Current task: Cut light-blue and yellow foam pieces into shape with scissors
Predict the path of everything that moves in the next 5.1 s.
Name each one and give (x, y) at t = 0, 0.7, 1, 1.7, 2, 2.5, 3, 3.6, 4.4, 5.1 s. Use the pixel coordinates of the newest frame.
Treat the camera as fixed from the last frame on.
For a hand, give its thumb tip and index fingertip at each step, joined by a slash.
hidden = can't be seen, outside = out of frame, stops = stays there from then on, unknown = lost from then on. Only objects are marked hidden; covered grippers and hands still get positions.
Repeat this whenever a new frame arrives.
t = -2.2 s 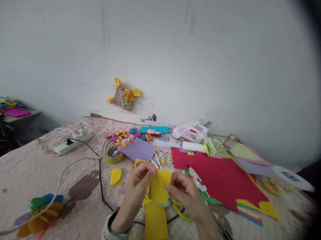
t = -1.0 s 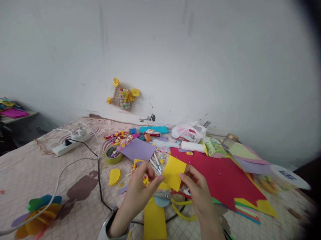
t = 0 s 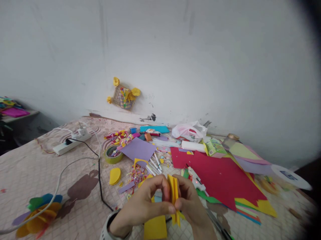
yellow foam square: (174, 193) (167, 177) (166, 176) (160, 172) (165, 187) (164, 185) (167, 196) (193, 182) (199, 179) (160, 189)
left hand: (178, 210)/(168, 201) (160, 173)/(158, 181) (159, 172)/(155, 169) (155, 168)/(152, 172) (161, 175)/(157, 180) (158, 170)/(155, 175) (166, 180)/(166, 187) (162, 180)/(160, 186) (163, 181)/(163, 186) (161, 179)/(160, 186)
right hand: (176, 206)/(176, 200) (171, 176)/(169, 179) (170, 176)/(169, 184) (167, 177)/(166, 178) (169, 179)/(172, 185) (169, 178)/(175, 188) (169, 180)/(171, 186) (197, 167)/(197, 171) (204, 167)/(205, 170) (169, 179)/(169, 184)

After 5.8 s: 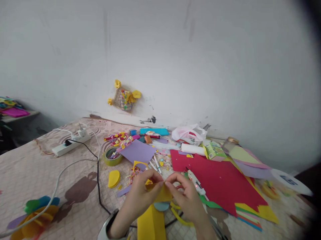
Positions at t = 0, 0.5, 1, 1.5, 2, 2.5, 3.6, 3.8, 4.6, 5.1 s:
yellow foam square: (161, 193) (169, 189) (163, 192) (129, 159) (142, 165) (141, 165) (164, 172) (164, 172) (169, 171) (170, 181)
light-blue petal-shaped piece: (161, 205) (161, 205) (161, 205) (161, 205) (160, 203) hidden (171, 174) (170, 174) (166, 172) (169, 181)
left hand: (162, 181)/(163, 185) (154, 178)/(155, 184) (162, 182)/(161, 187) (123, 157)/(121, 158) (137, 160)/(135, 162) (136, 161)/(134, 162) (160, 172)/(161, 174) (160, 172)/(161, 175) (159, 172)/(160, 174) (162, 174)/(161, 182)
right hand: (166, 181)/(166, 187) (180, 176)/(180, 181) (169, 182)/(169, 186) (185, 173)/(185, 176) (163, 212)/(160, 206) (164, 205)/(161, 208) (176, 170)/(179, 172) (177, 170)/(179, 172) (173, 170)/(172, 172) (172, 173)/(173, 181)

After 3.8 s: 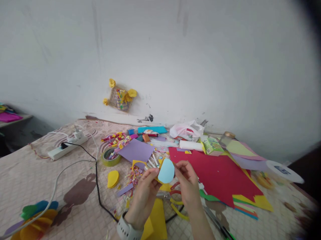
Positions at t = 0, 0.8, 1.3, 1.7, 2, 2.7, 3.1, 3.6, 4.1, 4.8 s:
yellow foam square: (162, 170) (167, 168) (167, 178) (170, 176) (170, 177) (171, 176) (170, 177) (163, 172) (163, 184) (145, 169)
light-blue petal-shaped piece: (167, 171) (163, 170) (165, 178) (167, 179) (167, 179) (169, 178) (167, 179) (162, 175) (160, 189) (149, 175)
left hand: (157, 170)/(159, 172) (157, 170)/(158, 172) (160, 172)/(159, 179) (162, 175)/(162, 178) (162, 174)/(162, 179) (165, 179)/(165, 181) (165, 178)/(163, 183) (162, 176)/(160, 178) (167, 194)/(167, 195) (155, 173)/(154, 170)
right hand: (175, 167)/(177, 168) (170, 167)/(170, 169) (169, 170)/(171, 178) (171, 170)/(170, 174) (171, 170)/(171, 177) (172, 169)/(172, 175) (171, 170)/(172, 178) (167, 175)/(166, 176) (168, 190)/(169, 193) (178, 206)/(172, 195)

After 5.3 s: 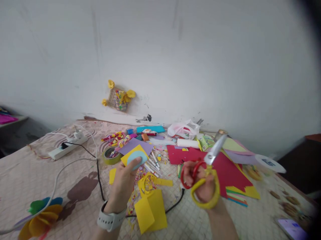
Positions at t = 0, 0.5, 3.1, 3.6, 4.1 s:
yellow foam square: (133, 157) (135, 158) (142, 162) stops
light-blue petal-shaped piece: (136, 159) (139, 160) (145, 165) stops
scissors with red and yellow handles: (206, 169) (157, 180) stops
left hand: (141, 157)/(139, 154) (142, 157)/(141, 157) (151, 163)/(151, 163) stops
right hand: (212, 175)/(187, 168) (154, 201)/(147, 182) (149, 188)/(146, 178) (150, 186)/(147, 176) (150, 187)/(147, 179)

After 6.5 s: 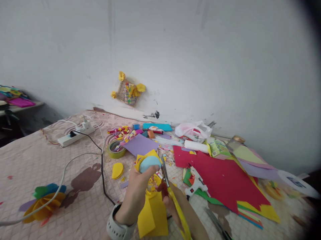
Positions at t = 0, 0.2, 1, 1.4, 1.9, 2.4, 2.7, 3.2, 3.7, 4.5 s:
right hand: (164, 196)/(160, 194) (164, 195)/(162, 195) (164, 194)/(165, 196) (165, 194)/(165, 198) (165, 195)/(166, 198) (165, 194)/(166, 198) (165, 195)/(166, 200) (167, 196)/(167, 201) unknown

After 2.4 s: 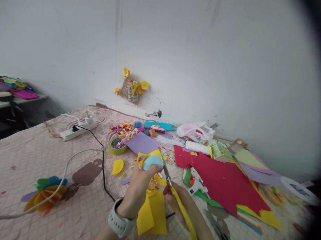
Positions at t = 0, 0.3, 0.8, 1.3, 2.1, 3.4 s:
yellow foam square: (150, 159) (150, 159) (150, 159) (150, 159) (150, 159) (171, 174)
light-blue petal-shaped piece: (153, 163) (153, 163) (153, 164) (153, 163) (153, 163) (171, 179)
scissors with red and yellow handles: (171, 185) (171, 185) (171, 185) (172, 185) (172, 185) (210, 183)
left hand: (160, 165)/(159, 161) (160, 165)/(159, 162) (160, 165)/(159, 161) (160, 165)/(158, 162) (160, 165)/(158, 160) (179, 185)/(179, 182)

